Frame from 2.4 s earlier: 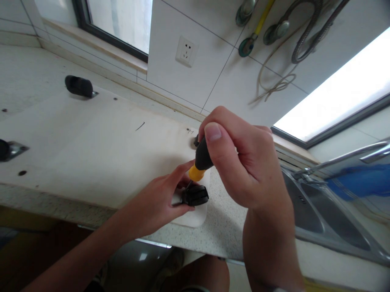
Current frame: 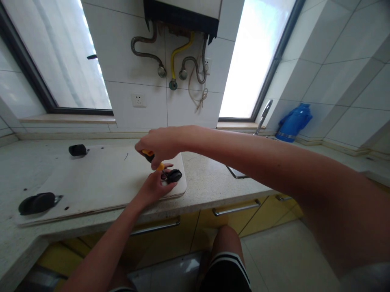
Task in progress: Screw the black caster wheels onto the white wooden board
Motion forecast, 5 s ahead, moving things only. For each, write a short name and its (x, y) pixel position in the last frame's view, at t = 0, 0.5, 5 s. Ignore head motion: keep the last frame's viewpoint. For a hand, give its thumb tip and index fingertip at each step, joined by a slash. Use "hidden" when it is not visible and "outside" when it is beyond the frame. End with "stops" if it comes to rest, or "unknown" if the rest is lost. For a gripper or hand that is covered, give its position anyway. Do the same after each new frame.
yellow and black screwdriver: (156, 163) (201, 142) (208, 150)
black caster wheel: (174, 176) (173, 175) (195, 172)
white wooden board: (111, 176) (111, 176) (147, 167)
left hand: (176, 182)/(173, 171) (177, 182)/(174, 166) (102, 149)/(96, 150)
right hand: (151, 170)/(149, 159) (203, 135)/(212, 140) (200, 148)/(202, 149)

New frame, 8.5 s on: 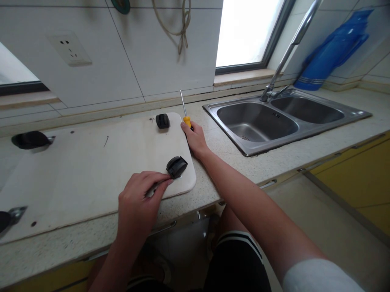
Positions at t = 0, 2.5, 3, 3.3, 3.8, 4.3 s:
yellow and black screwdriver: hidden (187, 122) (187, 122) (187, 122) (190, 117) (226, 165)
black caster wheel: (177, 167) (179, 168) (178, 169) (178, 171) (177, 173) (174, 175)
left hand: (168, 178)/(170, 179) (167, 189)/(173, 182) (168, 191)/(173, 179) (168, 191)/(173, 179) (167, 190)/(173, 180) (182, 171)/(186, 158)

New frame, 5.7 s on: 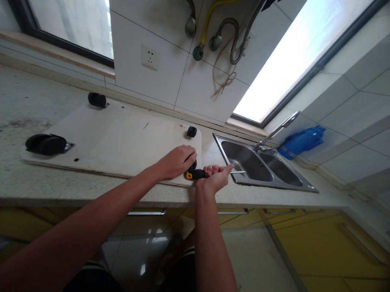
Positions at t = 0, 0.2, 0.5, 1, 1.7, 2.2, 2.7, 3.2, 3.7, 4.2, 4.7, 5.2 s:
yellow and black screwdriver: (216, 173) (214, 172) (212, 173) (208, 171) (210, 170) (218, 174) (213, 173) (211, 172) (202, 178) (200, 175) (207, 176) (205, 175)

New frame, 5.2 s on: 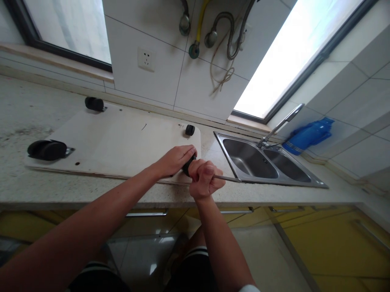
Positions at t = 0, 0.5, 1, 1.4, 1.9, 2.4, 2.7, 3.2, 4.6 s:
yellow and black screwdriver: (204, 174) (202, 168) (239, 173) (222, 137) (188, 141) (181, 144) (176, 144) (175, 142) (210, 152)
black caster wheel: (191, 159) (191, 158) (192, 162) (192, 163) (192, 163) (194, 165) (193, 166) (193, 167) (186, 164)
left hand: (196, 149)/(195, 159) (196, 149)/(194, 159) (198, 153)/(194, 158) (190, 167)/(193, 155) (188, 182)/(196, 165) (188, 185)/(199, 168) (188, 185)/(198, 169) (187, 185)/(198, 170) (185, 178)/(188, 168)
right hand: (203, 165)/(193, 178) (210, 158)/(198, 175) (272, 161)/(242, 167) (244, 106)/(222, 116) (187, 107)/(188, 127) (169, 106)/(182, 130) (155, 114)/(176, 134) (154, 113)/(173, 134) (234, 122)/(218, 143)

